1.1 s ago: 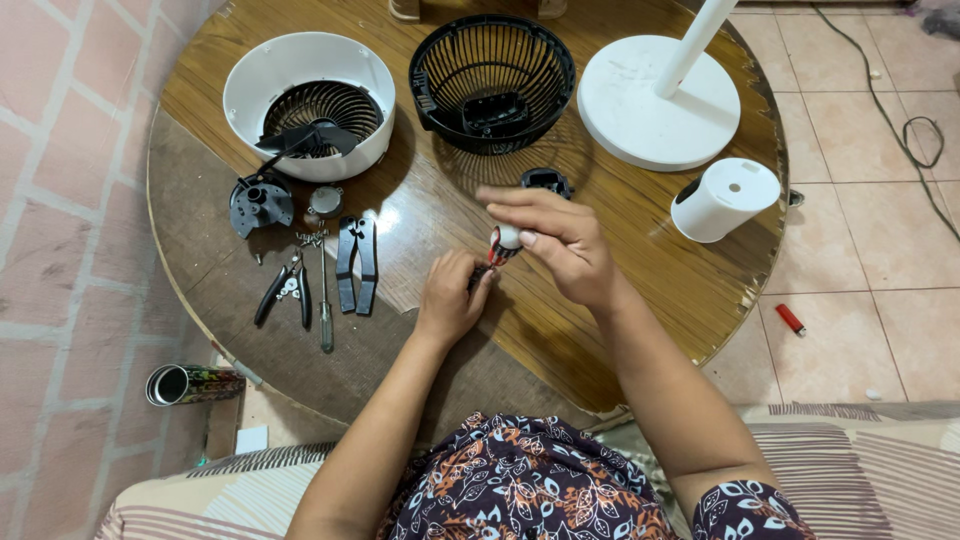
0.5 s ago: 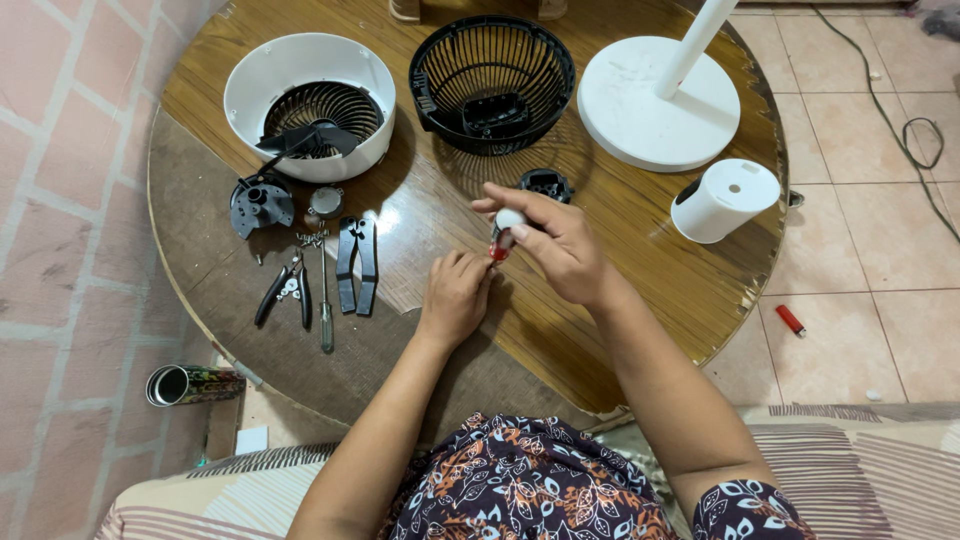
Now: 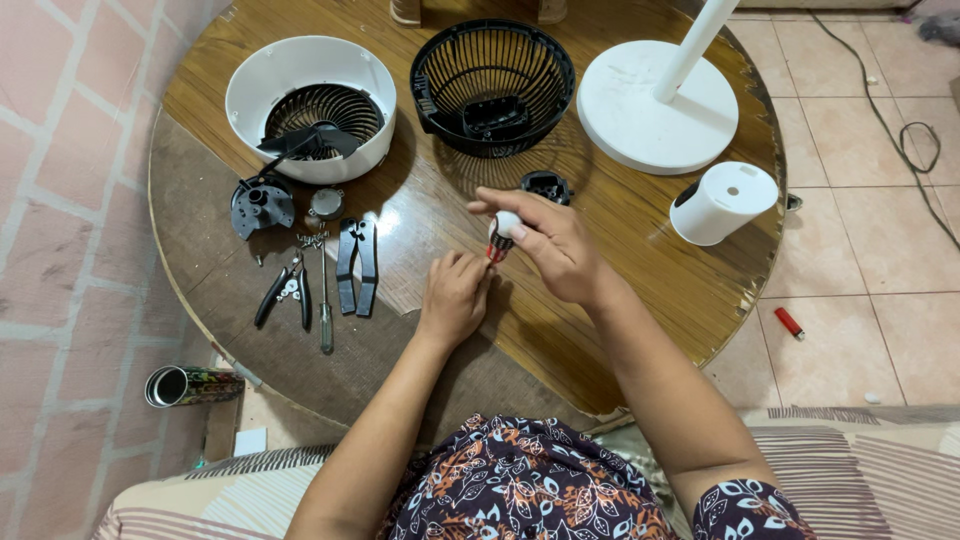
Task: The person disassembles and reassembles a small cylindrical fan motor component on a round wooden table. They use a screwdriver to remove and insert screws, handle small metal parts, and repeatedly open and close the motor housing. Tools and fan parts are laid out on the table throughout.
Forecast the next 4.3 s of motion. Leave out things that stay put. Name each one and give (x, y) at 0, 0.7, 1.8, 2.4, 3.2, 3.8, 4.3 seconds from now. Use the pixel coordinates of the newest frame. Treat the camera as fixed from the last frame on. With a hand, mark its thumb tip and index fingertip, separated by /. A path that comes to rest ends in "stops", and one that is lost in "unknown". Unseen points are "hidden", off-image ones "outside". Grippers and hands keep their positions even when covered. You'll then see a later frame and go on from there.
right hand: (509, 226)/(487, 189) (489, 240)/(497, 212) (494, 239)/(505, 214) (494, 242)/(509, 218) (514, 222)/(500, 191) (501, 225)/(492, 179) (500, 228)/(488, 201)

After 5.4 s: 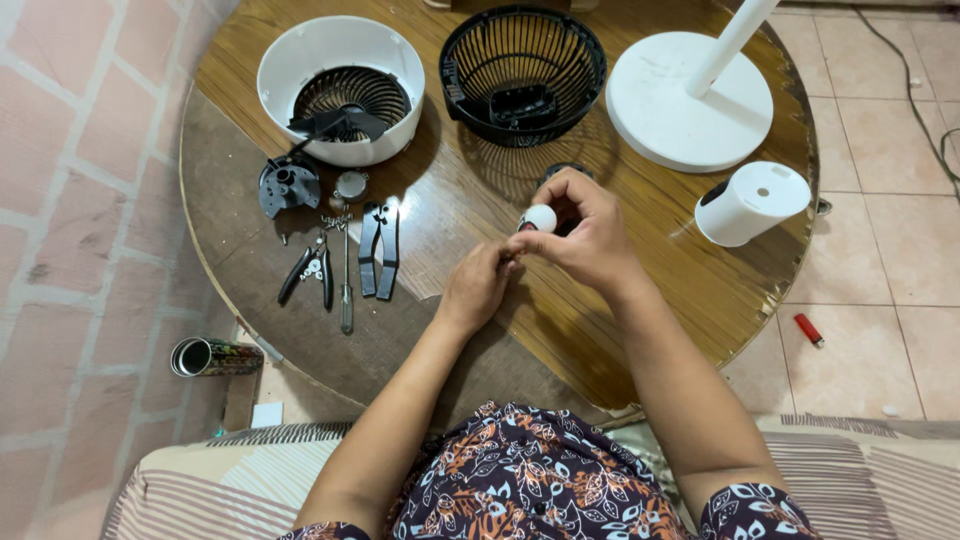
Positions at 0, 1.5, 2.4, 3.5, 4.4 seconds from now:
right hand: (511, 236)/(537, 205) (540, 212)/(525, 202) (532, 225)/(522, 197) (530, 227)/(533, 180) (533, 236)/(531, 169)

